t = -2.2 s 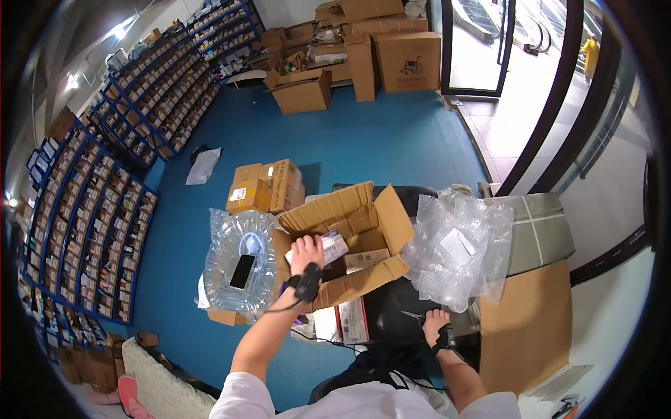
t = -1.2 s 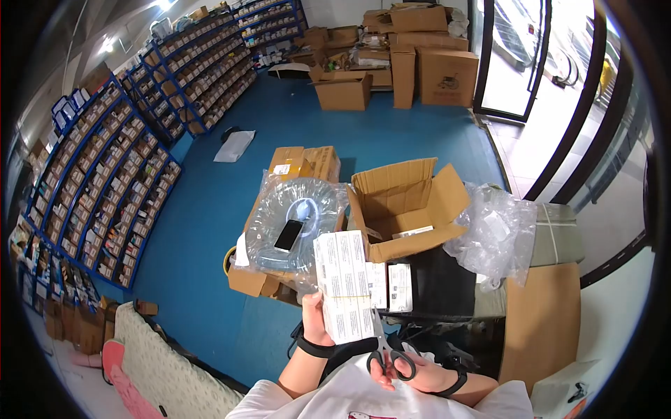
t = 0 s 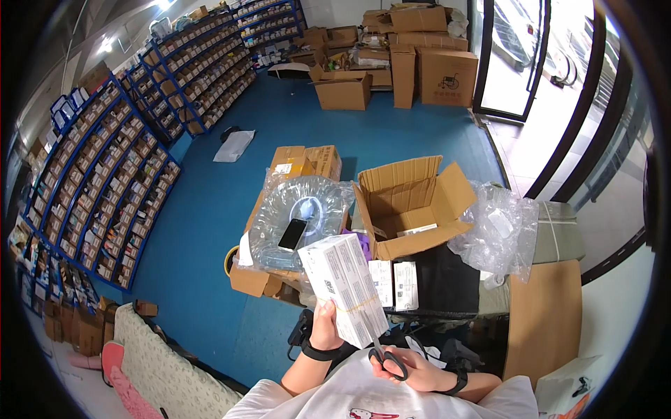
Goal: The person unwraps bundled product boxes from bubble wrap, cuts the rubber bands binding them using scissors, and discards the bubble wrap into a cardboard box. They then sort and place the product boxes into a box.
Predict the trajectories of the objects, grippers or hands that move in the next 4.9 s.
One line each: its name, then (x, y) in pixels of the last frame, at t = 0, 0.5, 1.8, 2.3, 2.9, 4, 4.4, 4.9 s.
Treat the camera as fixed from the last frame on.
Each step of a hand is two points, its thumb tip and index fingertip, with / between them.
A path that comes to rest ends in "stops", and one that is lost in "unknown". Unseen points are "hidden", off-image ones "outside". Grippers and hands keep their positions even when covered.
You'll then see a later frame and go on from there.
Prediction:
bundle of red, white and blue product boxes: (344, 289) (355, 293) (385, 299) (386, 296) (381, 293) (377, 309) (377, 316) (383, 320)
black-handled scissors: (382, 355) (394, 348) (446, 287) stops
clear plastic wrapper with white paper: hidden hidden hidden hidden hidden (398, 293) (407, 295) (410, 307)
left hand: (328, 300)/(340, 276) (341, 308)/(348, 280) (368, 298)/(366, 268) (387, 314)/(362, 262) (392, 312)/(368, 266) (377, 316)/(377, 285) (357, 325)/(383, 299) (383, 316)/(383, 288)
right hand: (382, 362)/(373, 370) (396, 353)/(384, 357) (397, 320)/(403, 275) (400, 316)/(408, 274) (391, 323)/(410, 273) (426, 283)/(421, 288) (428, 269)/(432, 278) (427, 277)/(434, 294)

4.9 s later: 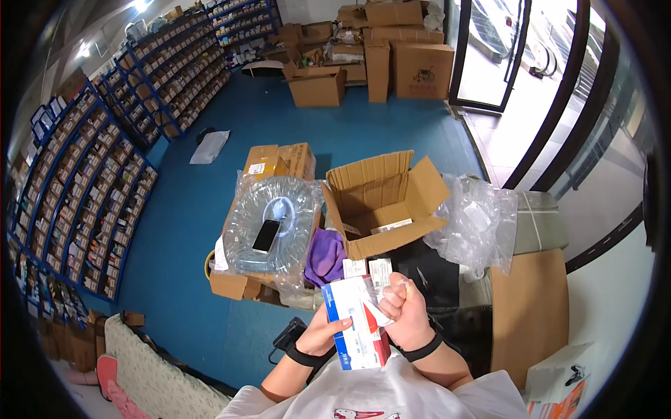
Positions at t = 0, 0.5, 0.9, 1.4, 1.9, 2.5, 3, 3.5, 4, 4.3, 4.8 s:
bundle of red, white and blue product boxes: (355, 322) (352, 354) (326, 326) (313, 290) (339, 289) (364, 282) stops
clear plastic wrapper with white paper: (379, 310) (408, 297) (404, 299) (367, 324) (447, 321) (467, 288) (485, 216) (465, 219) hidden hidden hidden
bubble wrap: (474, 222) (474, 222) (474, 222) (474, 222) (474, 222) (474, 222) (474, 222) (470, 221) (463, 215) (463, 213) (469, 209)
left hand: (352, 319)/(353, 290) (336, 354)/(361, 318) (303, 328)/(338, 298) (295, 291)/(309, 283) (325, 288)/(333, 281) (349, 279)/(340, 273) (419, 282)/(418, 272) (467, 242)/(459, 217) (477, 235)/(454, 215) (453, 227)/(438, 215) (462, 228)/(456, 207)
right hand: (396, 279)/(404, 297) (439, 234)/(443, 250) (429, 257)/(431, 268) (388, 335)/(391, 336) (456, 289)/(460, 293) (473, 266)/(477, 259) (479, 218)/(491, 212) (507, 240)/(511, 237) (481, 236)/(477, 234) (474, 244)/(466, 230) (489, 225)/(488, 223)

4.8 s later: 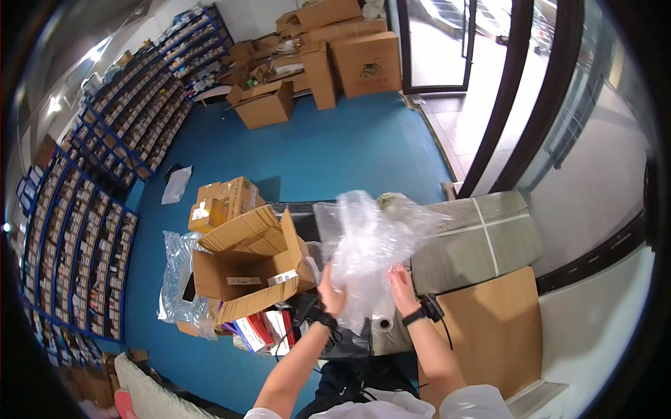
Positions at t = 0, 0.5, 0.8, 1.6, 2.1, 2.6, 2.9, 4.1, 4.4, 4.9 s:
clear plastic wrapper with white paper: hidden hidden (274, 314) (353, 258) (377, 279) (387, 250) (298, 278) (93, 304) (82, 309) hidden
bubble wrap: (367, 251) (370, 280) (218, 327) (176, 417) outside (161, 414) (162, 407) (108, 331) (91, 304) (96, 249)
left hand: (343, 283)/(328, 262) (345, 347)/(344, 324) (221, 375)/(223, 364) outside outside outside (165, 418)/(168, 415) (107, 344)/(107, 345) (96, 318)/(95, 317) (98, 261)/(94, 253)
right hand: (389, 273)/(391, 269) (357, 344)/(363, 329) (240, 386)/(239, 377) (355, 274)/(364, 253) (358, 291)/(366, 278) (338, 270)/(344, 258) (332, 267)/(338, 257) (104, 311)/(105, 309) (90, 317)/(91, 312) (91, 254)/(94, 253)

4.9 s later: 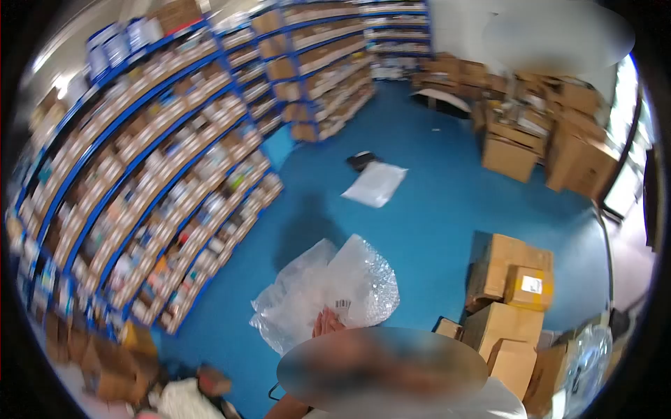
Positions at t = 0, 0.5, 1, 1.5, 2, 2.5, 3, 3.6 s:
bubble wrap: (327, 291) (417, 164) (444, 122) (508, 116) (532, 115) (536, 124) (528, 114) (507, 133)
large open cardboard box: (511, 153) (511, 153) (511, 153) (511, 153) (511, 153) (501, 150) (508, 134) (512, 132)
left hand: (352, 341)/(332, 311) (421, 206)/(412, 179) (451, 142)/(448, 127) (495, 121)/(499, 120) (493, 114)/(495, 118) (499, 136)/(498, 138) (499, 115)/(500, 117) (503, 122)/(501, 118)
right hand: (335, 320)/(332, 312) (411, 193)/(410, 193) (442, 146)/(439, 147) (508, 138)/(507, 140) (536, 127)/(535, 129) (541, 135)/(541, 138) (535, 126)/(535, 127) (504, 143)/(501, 141)

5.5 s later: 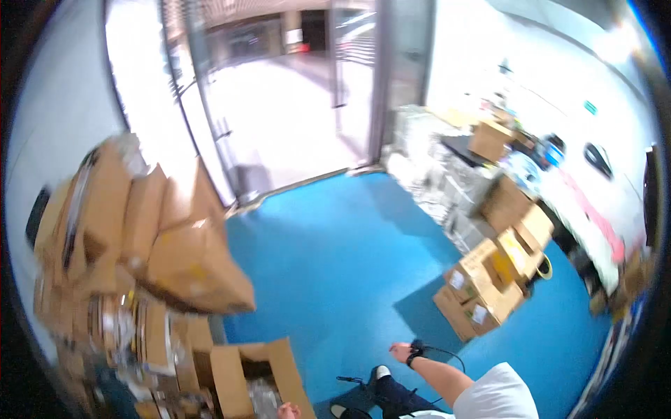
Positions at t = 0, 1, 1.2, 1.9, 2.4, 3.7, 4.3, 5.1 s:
black-handled scissors: hidden hidden hidden hidden hidden (480, 139) (480, 139) (459, 137)
left hand: (290, 402)/(291, 402) (477, 264)/(476, 262) (510, 271)/(510, 269) (567, 245)/(567, 245) (583, 220)/(583, 219) (533, 146)/(533, 146) (507, 125)/(505, 124) (493, 129)/(493, 131)
right hand: (390, 353)/(389, 352) outside outside (583, 349)/(584, 347) (598, 314)/(597, 315) (533, 155)/(532, 156) (487, 134)/(486, 133) (457, 135)/(455, 134)

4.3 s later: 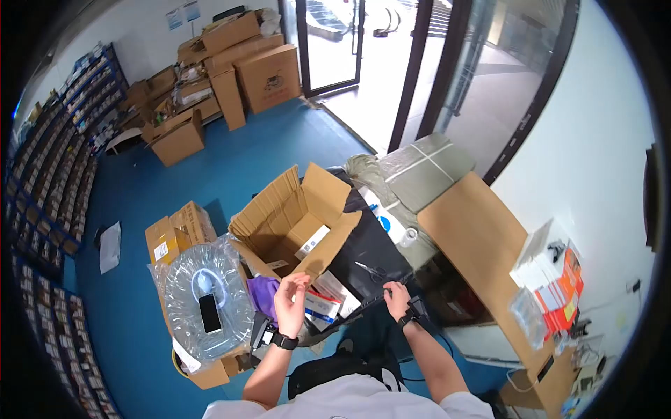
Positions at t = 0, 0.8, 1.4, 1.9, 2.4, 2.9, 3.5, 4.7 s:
black-handled scissors: (372, 273) (367, 220) hidden hidden hidden (370, 225) stops
white product box with QR code: (312, 242) (312, 242) (312, 258) (317, 235) (327, 189) (388, 248) (463, 262) (484, 252)
slim white and blue product box: (277, 265) (277, 265) (277, 265) (285, 273) (328, 155) (388, 258) (449, 223) (505, 227)
left hand: (301, 285)/(303, 277) (337, 268)/(315, 253) (336, 269)/(314, 254) (328, 268)/(308, 250) (319, 261)/(306, 245) (353, 271)/(344, 259) (449, 259)/(433, 250) (462, 241)/(445, 233)
right hand: (386, 292)/(386, 287) (372, 215)/(372, 210) (321, 254)/(310, 245) (293, 262)/(287, 257) (341, 193)/(338, 184) (391, 247)/(389, 247) (443, 228)/(437, 219) (493, 228)/(494, 228)

